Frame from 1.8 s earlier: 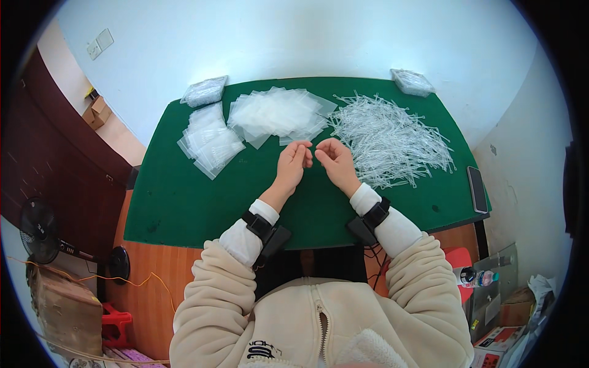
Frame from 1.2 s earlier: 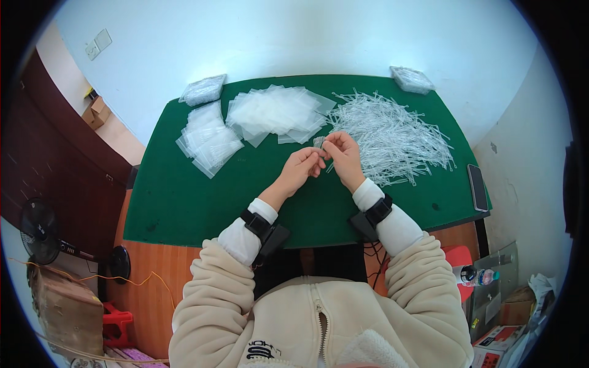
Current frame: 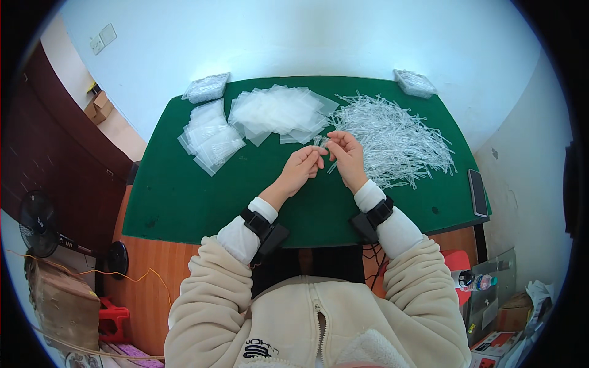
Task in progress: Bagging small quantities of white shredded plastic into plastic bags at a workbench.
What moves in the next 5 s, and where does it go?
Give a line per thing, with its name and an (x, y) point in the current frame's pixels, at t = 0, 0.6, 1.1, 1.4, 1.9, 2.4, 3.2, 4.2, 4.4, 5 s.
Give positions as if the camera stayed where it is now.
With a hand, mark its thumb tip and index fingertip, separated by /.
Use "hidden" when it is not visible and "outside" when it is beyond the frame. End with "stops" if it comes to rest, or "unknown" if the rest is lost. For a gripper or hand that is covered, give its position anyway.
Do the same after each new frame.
bundle of clear plastic ties: (318, 147) (314, 143) (314, 142) (308, 144) (315, 147) (320, 150) (318, 150) (329, 167) (328, 165) (310, 155)
single clear plastic tie: hidden hidden (340, 145) (332, 145) (323, 154) (324, 150) (324, 148) hidden hidden hidden
left hand: (316, 151)/(326, 154) (312, 147)/(321, 149) (312, 147)/(320, 149) (307, 146)/(315, 146) (311, 152)/(318, 153) (316, 155)/(325, 156) (319, 155)/(327, 156) (326, 173)/(330, 175) (326, 171)/(330, 173) (313, 152)/(319, 152)
right hand: (329, 142)/(329, 137) (343, 153)/(343, 154) (348, 154)/(346, 157) (346, 143)/(343, 144) (324, 157)/(326, 152) (327, 150)/(328, 139) (328, 148)/(327, 141) (349, 151)/(347, 143) (348, 148)/(347, 143) (353, 146)/(350, 147)

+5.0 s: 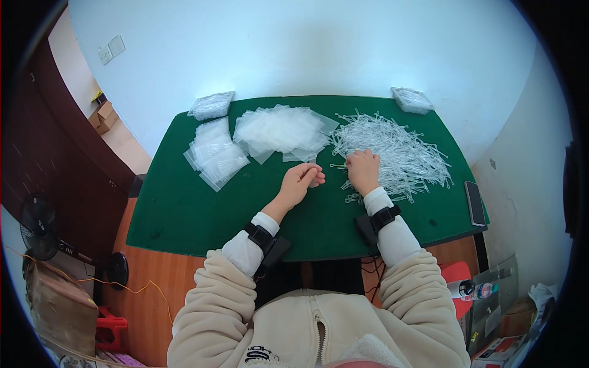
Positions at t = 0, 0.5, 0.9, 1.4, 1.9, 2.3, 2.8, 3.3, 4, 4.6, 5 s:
single clear plastic tie: (341, 166) (342, 169) (339, 169) (329, 167) hidden hidden hidden hidden hidden hidden hidden
left hand: (315, 170)/(320, 170) (313, 168)/(319, 169) (311, 166)/(317, 167) (322, 176)/(329, 179) (321, 177)/(326, 177) (321, 180)/(324, 181) (310, 167)/(316, 168) (322, 177)/(329, 180) (320, 179)/(320, 180) (320, 176)/(328, 180) (319, 173)/(327, 178)
right hand: (352, 164)/(350, 165) (354, 165)/(351, 166) (340, 160)/(338, 160) (329, 164)/(328, 160) (328, 167)/(326, 161) (339, 171)/(339, 166) (329, 167)/(327, 162) (328, 166)/(326, 161) (319, 176)/(320, 174) (323, 172)/(324, 173) (325, 168)/(323, 168)

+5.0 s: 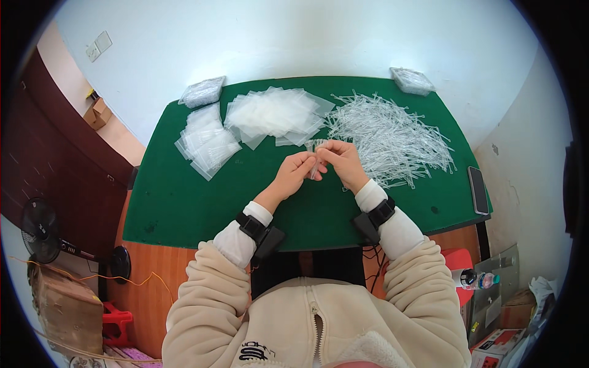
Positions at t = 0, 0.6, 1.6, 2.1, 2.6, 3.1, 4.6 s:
left hand: (313, 158)/(322, 162) (312, 156)/(322, 160) (312, 154)/(322, 159) (314, 157)/(324, 161) (317, 162)/(325, 164) (307, 159)/(309, 157) (316, 167)/(320, 167)
right hand: (320, 152)/(317, 152) (322, 149)/(315, 147) (323, 149)/(316, 146) (322, 152)/(318, 149) (319, 155)/(316, 152) (344, 153)/(343, 149) (324, 154)/(322, 144)

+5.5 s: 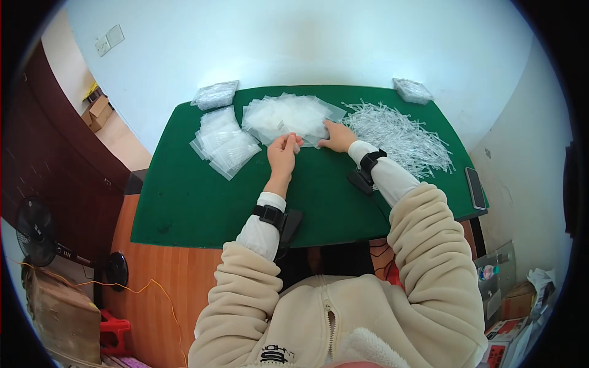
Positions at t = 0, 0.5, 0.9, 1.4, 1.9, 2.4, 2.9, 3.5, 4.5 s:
bundle of clear plastic ties: (286, 134) (290, 137) (290, 141) (289, 142) (297, 146) (303, 145) (305, 147) (308, 147) (311, 156)
clear zip bag: (319, 136) (328, 131) (321, 162) (322, 168) (328, 158) (330, 156) (333, 175) (332, 175) (335, 179)
left hand: (292, 135)/(295, 134) (294, 134)/(298, 134) (290, 134)/(296, 136) (291, 137)/(297, 138) (297, 139)/(302, 139) (304, 141)/(309, 140) (305, 142)/(311, 143) (317, 150)/(317, 158) (323, 171)/(316, 171)
right hand: (323, 139)/(326, 134) (331, 133)/(332, 130) (330, 169)/(317, 153) (332, 182)/(307, 162) (324, 169)/(327, 135) (324, 165)/(330, 133) (329, 156)/(328, 145) (332, 152)/(332, 151) (328, 167)/(330, 164)

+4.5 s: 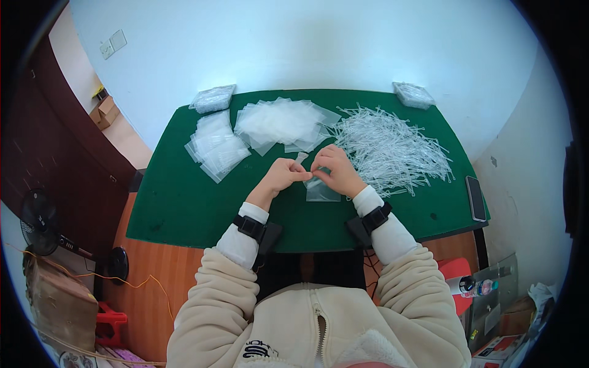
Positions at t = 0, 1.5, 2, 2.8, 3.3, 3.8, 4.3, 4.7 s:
bundle of clear plastic ties: (299, 161) (297, 158) (299, 159) (300, 159) (302, 160) (288, 154) (296, 157) (299, 159)
clear zip bag: (322, 185) (317, 183) (314, 190) (318, 196) (317, 199) (314, 193) (319, 191) (325, 184)
left hand: (311, 177)/(304, 176) (305, 162)/(305, 168) (304, 160)/(309, 170) (304, 165)/(307, 170) (309, 167)/(312, 169) (299, 156)/(301, 161) (304, 158)/(307, 165) (309, 168)/(308, 171)
right hand: (315, 173)/(317, 170) (315, 167)/(317, 166) (316, 166)/(317, 166) (315, 168)/(317, 168) (316, 167)/(316, 167) (313, 178)/(311, 166) (318, 167)/(319, 162) (319, 162)/(319, 156)

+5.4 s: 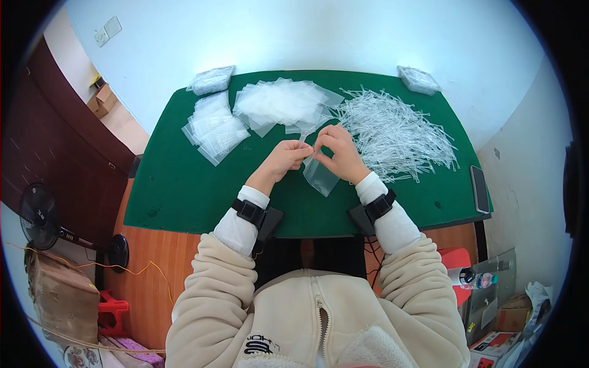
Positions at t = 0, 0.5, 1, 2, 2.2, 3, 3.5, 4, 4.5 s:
bundle of clear plastic ties: (302, 141) (301, 143) (303, 143) (304, 147) (292, 138) (300, 136) (303, 141) (316, 173) (316, 172)
clear zip bag: (321, 172) (316, 175) (318, 180) (312, 189) (312, 186) (312, 181) (319, 169) (318, 188) (314, 181)
left hand: (311, 149)/(311, 152) (304, 154)/(302, 157) (305, 154)/(301, 159) (307, 159)/(304, 163) (303, 143)/(304, 147) (301, 131)/(312, 138) (303, 135)/(312, 143) (322, 167)/(323, 174) (316, 167)/(312, 162)
right hand: (320, 154)/(319, 148) (318, 159)/(319, 157) (319, 165)/(317, 160) (317, 172)/(319, 171) (317, 167)/(319, 167) (315, 159)/(317, 159) (323, 144)/(325, 145) (319, 150)/(320, 153) (319, 153)/(321, 152)

